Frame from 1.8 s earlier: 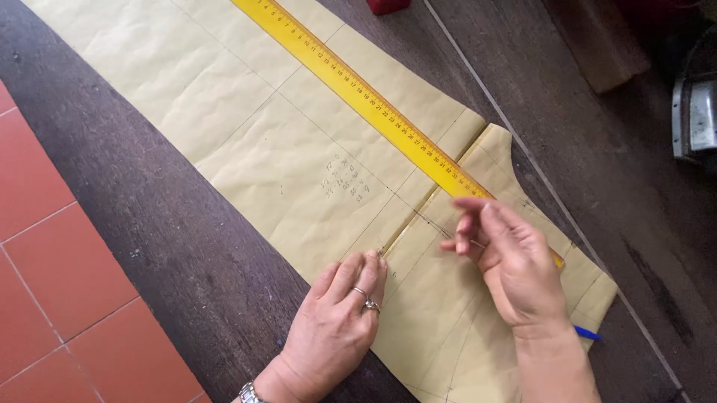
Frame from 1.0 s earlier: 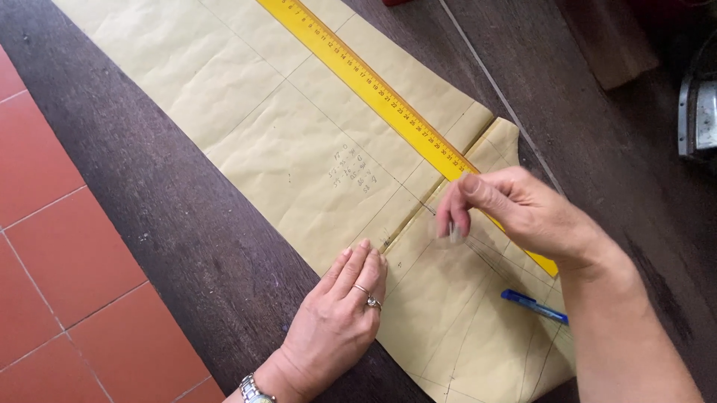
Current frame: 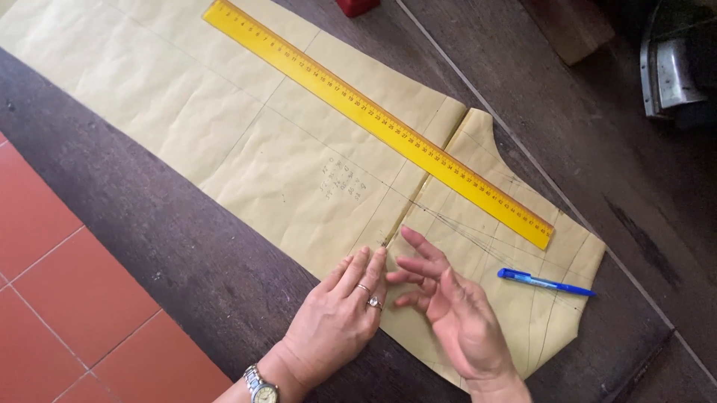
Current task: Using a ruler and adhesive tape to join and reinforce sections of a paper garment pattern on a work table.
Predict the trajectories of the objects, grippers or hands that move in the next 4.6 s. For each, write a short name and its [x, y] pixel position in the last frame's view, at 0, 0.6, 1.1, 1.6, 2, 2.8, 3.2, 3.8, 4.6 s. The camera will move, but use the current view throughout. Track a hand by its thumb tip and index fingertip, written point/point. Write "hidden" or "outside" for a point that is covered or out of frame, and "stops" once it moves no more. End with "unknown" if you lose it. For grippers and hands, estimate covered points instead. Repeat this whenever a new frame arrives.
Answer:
piece of clear adhesive tape: [406, 269] [418, 256] [415, 236] [425, 195] [408, 207] [405, 215] [405, 218] [383, 215] [404, 232]
left hand: [374, 301]/[385, 274] [376, 292]/[390, 264] [373, 287]/[387, 258] [376, 288]/[383, 262] [374, 272]/[385, 223] [412, 228]/[413, 221] [410, 229]/[412, 230] [375, 228]/[380, 241] [400, 245]/[399, 251]
right hand: [443, 273]/[400, 263] [446, 258]/[410, 246] [402, 206]/[436, 240] [454, 184]/[434, 205] [428, 200]/[419, 214] [450, 204]/[420, 226] [458, 203]/[413, 219] [452, 200]/[408, 191] [414, 226]/[420, 236]

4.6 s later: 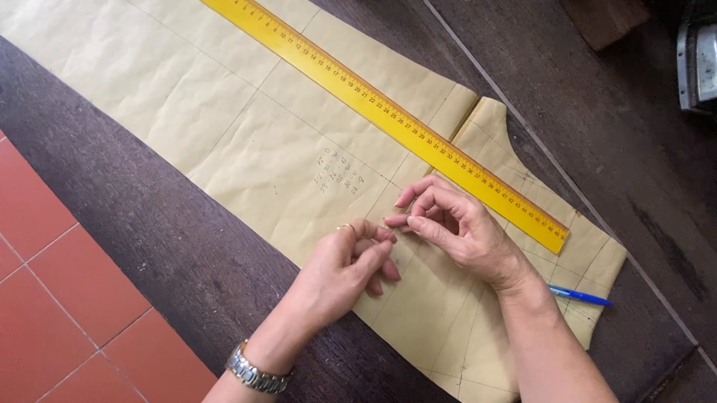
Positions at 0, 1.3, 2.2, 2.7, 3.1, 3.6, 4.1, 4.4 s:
piece of clear adhesive tape: [398, 227] [428, 211] [426, 210] [427, 212] [427, 213] [427, 214] [426, 214] [421, 213]
left hand: [392, 241]/[392, 248] [369, 280]/[381, 252] [381, 289]/[379, 272] [363, 266]/[384, 236] [392, 265]/[379, 238] [370, 262]/[389, 231] [400, 247]/[390, 256] [393, 247]/[385, 254]
right hand: [408, 221]/[414, 232] [432, 200]/[422, 214] [435, 201]/[427, 214] [436, 205]/[434, 220] [437, 208]/[434, 220] [438, 208]/[436, 222] [436, 208]/[432, 222] [429, 210]/[429, 222]

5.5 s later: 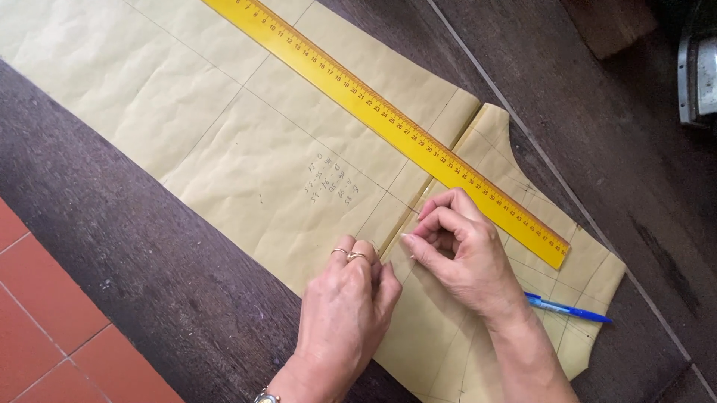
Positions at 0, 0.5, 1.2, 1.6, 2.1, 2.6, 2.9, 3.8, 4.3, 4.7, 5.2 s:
piece of clear adhesive tape: [409, 241] [399, 235] [395, 232] [395, 231] [394, 230] stops
left hand: [391, 266]/[374, 274] [383, 263]/[371, 275] [382, 265]/[364, 279] [382, 264]/[363, 280] [382, 263]/[363, 278] [380, 258]/[358, 281] [378, 255]/[360, 275] [378, 257]/[357, 271] [391, 278]/[360, 272] stops
right hand: [404, 240]/[417, 243] [397, 235]/[415, 239] [395, 231]/[412, 238] [395, 230]/[413, 239] stops

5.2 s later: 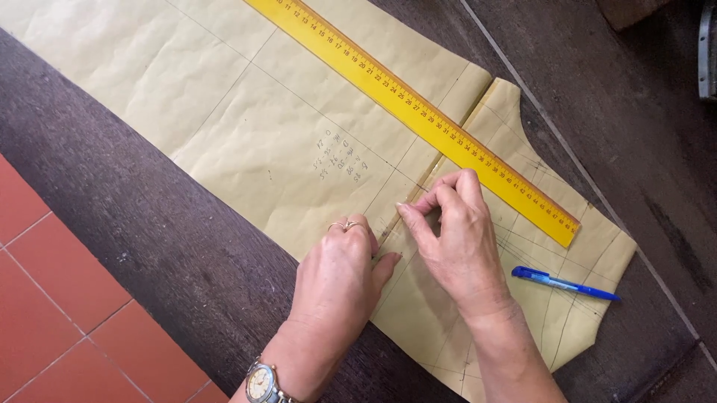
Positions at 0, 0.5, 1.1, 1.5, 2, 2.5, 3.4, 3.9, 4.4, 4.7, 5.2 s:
piece of clear adhesive tape: [399, 208] [398, 207] [405, 206] [396, 217] [390, 226] [389, 232] [392, 236] [394, 236] [391, 235] stops
left hand: [397, 260]/[368, 254] [397, 262]/[368, 254] [395, 260]/[367, 254] [398, 255]/[368, 251] [389, 264]/[372, 250] [377, 262]/[367, 251] [380, 261]/[360, 255] [391, 254]/[381, 230] [366, 299]/[384, 258] stops
right hand: [401, 207]/[422, 214] [398, 208]/[422, 217] [408, 203]/[441, 211] [400, 238]/[396, 209] [398, 250]/[395, 218] [384, 248]/[389, 240] [401, 244]/[402, 242] [405, 235]/[406, 236] [401, 243]/[392, 233] [397, 250]/[387, 239] [393, 253]/[387, 244]

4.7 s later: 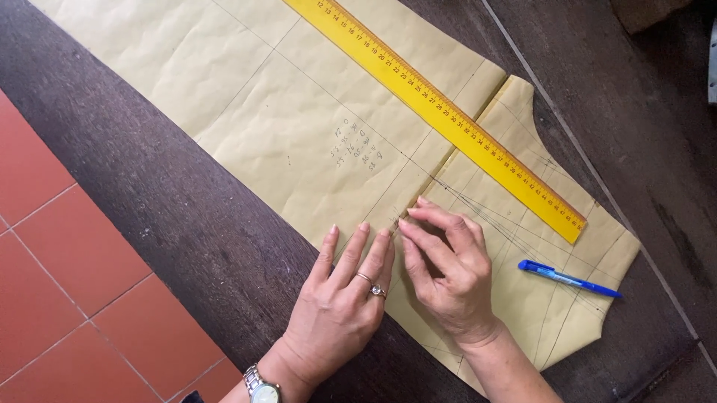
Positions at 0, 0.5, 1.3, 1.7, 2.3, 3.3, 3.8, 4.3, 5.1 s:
left hand: [375, 283]/[394, 246] [376, 278]/[395, 244] [377, 280]/[393, 248] [378, 280]/[387, 263] [379, 280]/[395, 226] [353, 315]/[376, 275] [347, 326]/[361, 294] [361, 200]/[378, 186] outside
right hand: [407, 235]/[399, 224] [403, 238]/[398, 229] [403, 243]/[395, 237] [394, 258]/[388, 248] [422, 240]/[406, 203] [404, 271]/[385, 235] [392, 289]/[368, 257] [494, 182]/[482, 150] outside

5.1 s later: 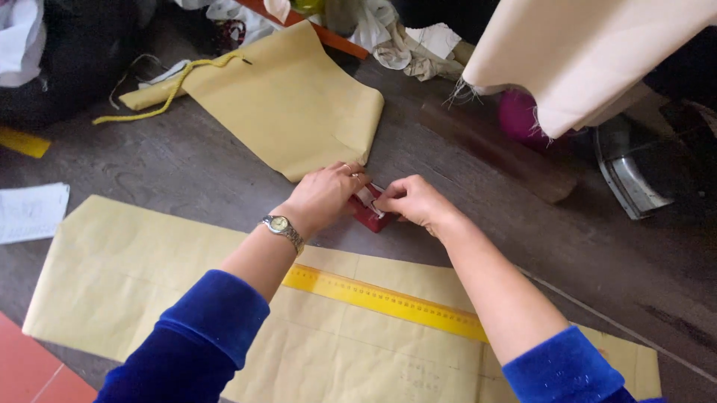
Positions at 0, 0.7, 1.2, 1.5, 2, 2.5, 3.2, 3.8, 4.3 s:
piece of clear adhesive tape: [373, 204] [409, 215] outside outside outside outside outside stops
left hand: [352, 213]/[364, 186] [359, 215]/[365, 189] [405, 267]/[397, 264] outside outside outside outside outside outside
right hand: [375, 206]/[378, 204] [410, 216]/[414, 211] outside outside outside outside outside outside outside

